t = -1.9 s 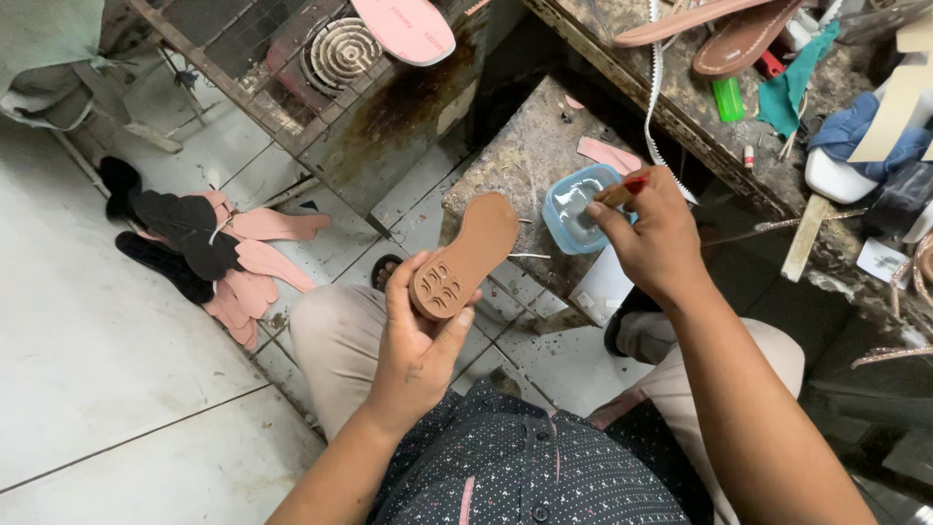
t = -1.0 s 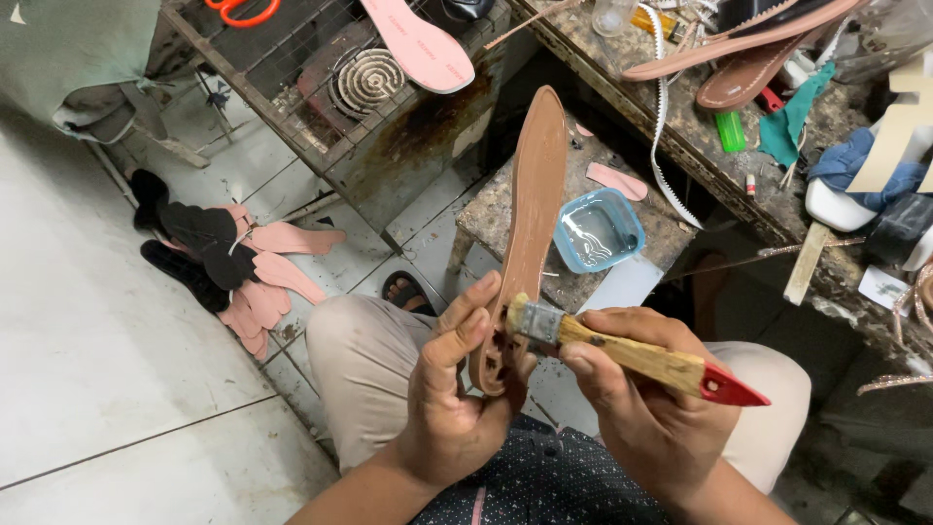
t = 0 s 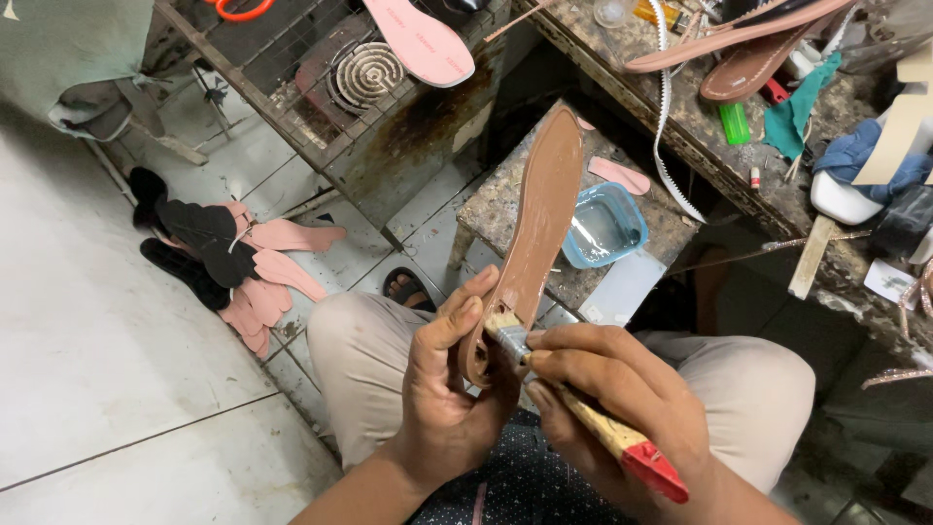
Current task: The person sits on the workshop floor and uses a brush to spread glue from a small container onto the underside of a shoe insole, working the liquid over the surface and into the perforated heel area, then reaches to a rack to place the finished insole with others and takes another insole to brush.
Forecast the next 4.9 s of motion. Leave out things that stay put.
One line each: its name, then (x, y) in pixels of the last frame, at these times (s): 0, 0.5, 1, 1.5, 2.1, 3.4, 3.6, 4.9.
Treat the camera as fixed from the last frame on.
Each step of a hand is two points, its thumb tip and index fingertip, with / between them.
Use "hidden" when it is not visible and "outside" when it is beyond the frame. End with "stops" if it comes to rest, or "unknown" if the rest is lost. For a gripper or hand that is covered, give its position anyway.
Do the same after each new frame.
brown shoe sole: (529, 248) (530, 246) (533, 250) (540, 254) (540, 260) (543, 284) (543, 296) (534, 333)
wooden brush with red tip: (586, 408) (601, 378) (614, 384) (597, 393) (578, 414) (561, 432) (557, 433) (586, 410)
left hand: (529, 373)/(472, 312) (522, 358)/(488, 314) (523, 370)/(477, 310) (522, 376)/(483, 307) (525, 374)/(484, 302) (532, 385)/(494, 293) (528, 388)/(499, 290) (519, 408)/(510, 301)
right hand: (536, 388)/(546, 355) (541, 364)/(561, 331) (552, 363)/(573, 332) (540, 374)/(557, 341) (532, 394)/(540, 355) (514, 402)/(522, 373) (512, 406)/(519, 377) (531, 390)/(546, 356)

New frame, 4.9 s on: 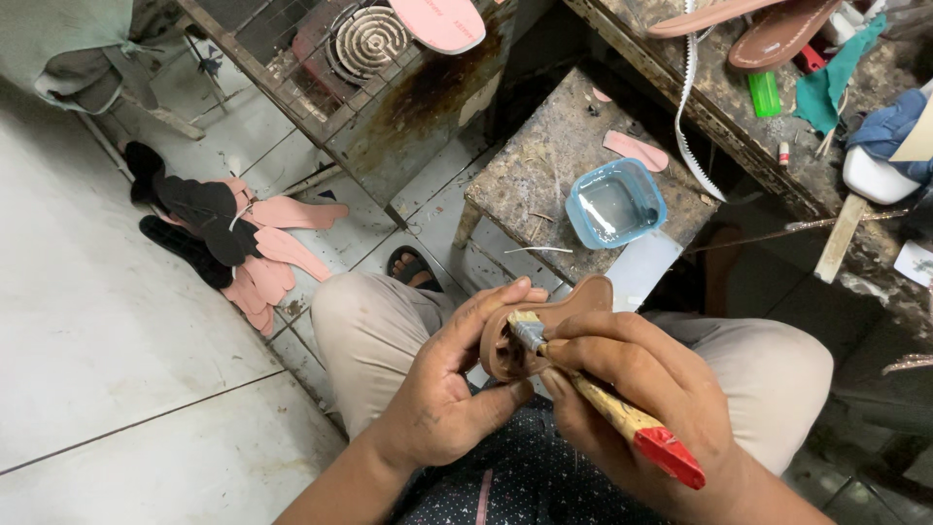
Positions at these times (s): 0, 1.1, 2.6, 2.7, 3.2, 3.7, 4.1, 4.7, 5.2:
brown shoe sole: (548, 318) (531, 347) (539, 325) (541, 325) (532, 335) (516, 337) (521, 339) (467, 310) (450, 308)
wooden brush with red tip: (604, 400) (632, 382) (594, 410) (588, 415) (592, 403) (587, 410) (593, 404) (648, 227) (660, 234)
left hand: (531, 395)/(523, 285) (505, 381)/(509, 278) (517, 390)/(520, 293) (517, 391)/(517, 292) (516, 388)/(518, 288) (522, 387)/(521, 287) (516, 382)/(519, 285) (380, 273)/(387, 218) (369, 243)/(395, 196)
right hand: (546, 378)/(563, 344) (577, 368)/(597, 332) (537, 390)/(553, 355) (537, 398)/(547, 360) (544, 389)/(555, 350) (534, 393)/(541, 360) (554, 417)/(547, 367) (631, 241)/(630, 213) (648, 248)/(654, 217)

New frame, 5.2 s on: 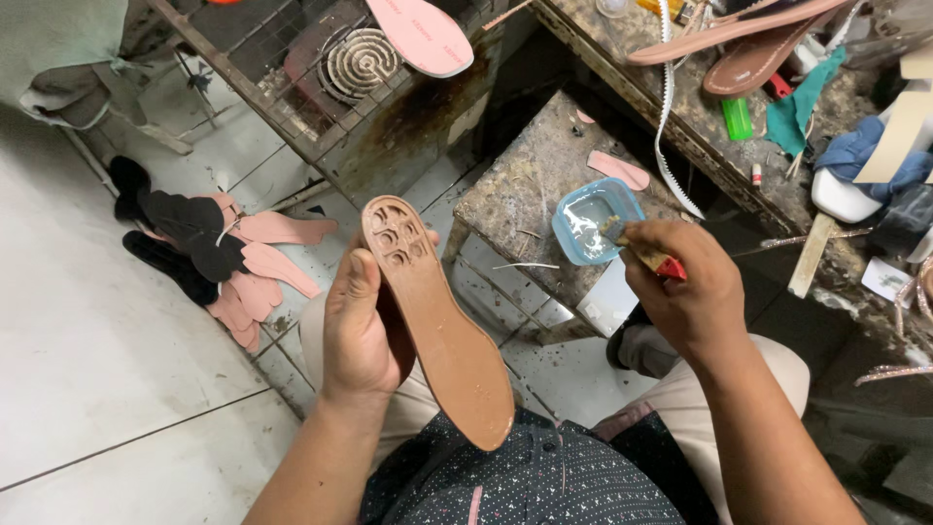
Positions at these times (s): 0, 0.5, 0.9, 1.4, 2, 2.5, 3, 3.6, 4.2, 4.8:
brown shoe sole: (440, 324) (459, 311) (542, 336) (542, 341) (553, 360) (560, 365) (468, 345) (445, 364) (422, 372) (415, 384)
wooden brush with red tip: (643, 251) (654, 233) (717, 316) (597, 375) (592, 375) (602, 356) (586, 318) (561, 332) (659, 255) (616, 209)
left hand: (360, 260)/(386, 214) (390, 262)/(413, 207) (475, 307)/(479, 228) (491, 327)/(502, 246) (495, 329)/(504, 251) (490, 307)/(504, 240) (453, 254)/(497, 213) (462, 253)/(504, 224) (434, 250)/(485, 249) (448, 272)/(491, 303)
right hand: (632, 263)/(637, 234) (631, 244)/(646, 225) (659, 318)/(676, 284) (550, 352)/(573, 326) (546, 348)/(570, 332) (560, 357)/(574, 317) (548, 304)/(567, 271) (527, 320)/(539, 287) (613, 251)/(624, 238) (598, 220)/(607, 212)

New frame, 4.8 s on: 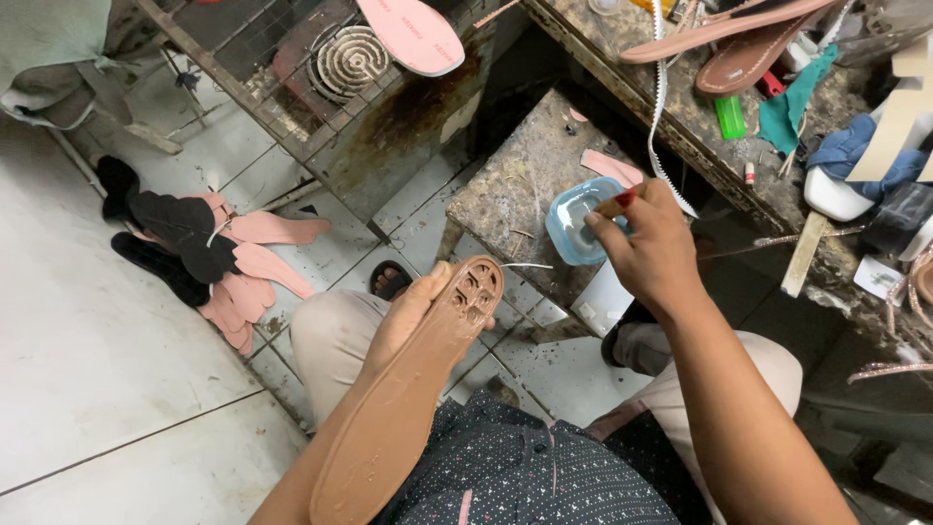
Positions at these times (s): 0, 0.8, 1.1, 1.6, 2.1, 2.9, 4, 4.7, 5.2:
brown shoe sole: (408, 388) (436, 377) (440, 378) (427, 381) (427, 384) (427, 385) (424, 388) (429, 384) (415, 365)
wooden brush with red tip: (609, 209) (616, 292) (581, 321) (570, 332) (562, 337) (549, 347) (538, 353) (507, 396) (600, 322)
left hand: (441, 274)/(485, 304) (466, 252)/(518, 245) (465, 261)/(508, 245) (457, 256)/(509, 248) (455, 258)/(502, 252) (460, 258)/(500, 253) (460, 250)/(494, 262) (452, 244)/(489, 262) (435, 243)/(477, 258)
right hand: (591, 220)/(601, 212) (584, 296)/(595, 269) (540, 325)/(560, 298) (538, 329)/(552, 302) (532, 333)/(544, 306) (518, 343)/(525, 314) (508, 349)/(516, 320) (475, 388)/(477, 357) (559, 326)/(562, 299)

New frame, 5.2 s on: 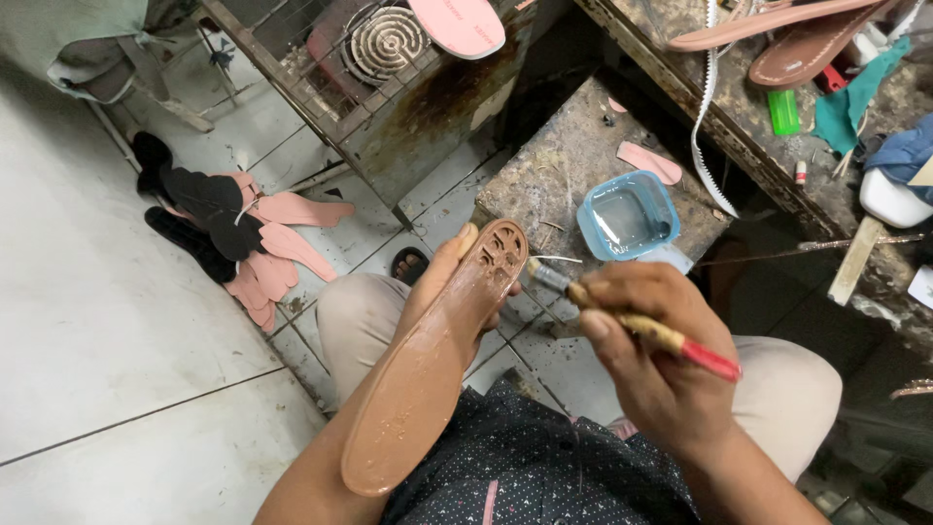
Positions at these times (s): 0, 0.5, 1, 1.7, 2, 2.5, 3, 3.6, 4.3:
brown shoe sole: (436, 353) (444, 348) (458, 325) (459, 314) (482, 327) (492, 336) stops
wooden brush with red tip: (633, 321) (520, 378) (679, 233) (672, 239) (659, 301) (645, 289) (602, 308) (580, 348) (588, 338)
left hand: (463, 231)/(504, 248) (474, 225)/(519, 253) (441, 268)/(500, 250) (417, 280)/(484, 260) (441, 298)/(505, 260) (455, 327)/(510, 269) (459, 321)/(513, 265) (452, 320)/(511, 265) (463, 325)/(518, 264)
right hand: (590, 323)/(594, 296) (493, 383)/(497, 356) (644, 238)/(654, 220) (647, 245)/(659, 240) (636, 312)/(636, 280) (619, 294)/(615, 269) (576, 319)/(576, 291) (557, 343)/(558, 310) (564, 335)/(570, 300)

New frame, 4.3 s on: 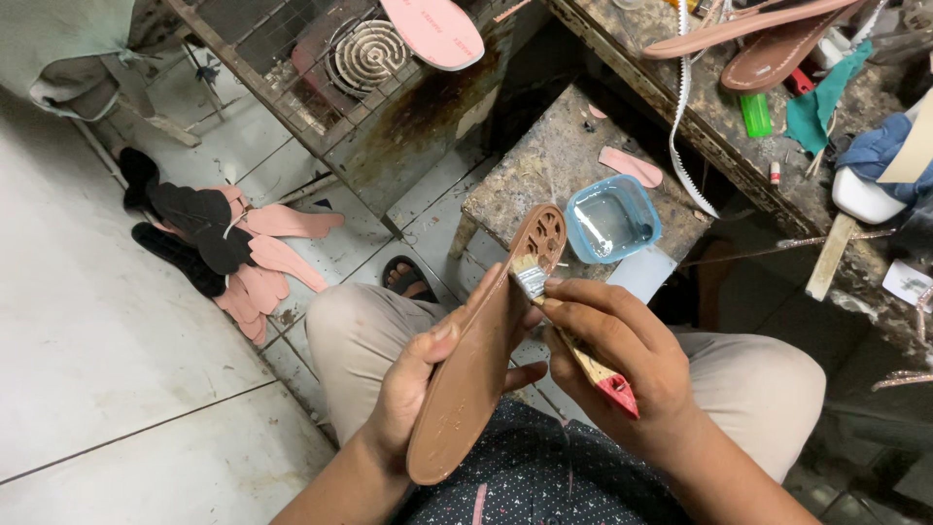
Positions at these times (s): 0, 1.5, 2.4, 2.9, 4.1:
brown shoe sole: (481, 347) (477, 323) (484, 308) (490, 299) (457, 307)
wooden brush with red tip: (574, 340) (601, 314) (623, 290) (546, 396) (640, 245)
left hand: (451, 331)/(504, 269) (435, 298)/(497, 258) (442, 283)/(516, 251) (444, 278)/(498, 223) (411, 285)/(484, 249)
right hand: (551, 338)/(555, 303) (565, 319)/(572, 293) (587, 292)/(588, 267) (523, 404)/(516, 366) (627, 254)/(627, 230)

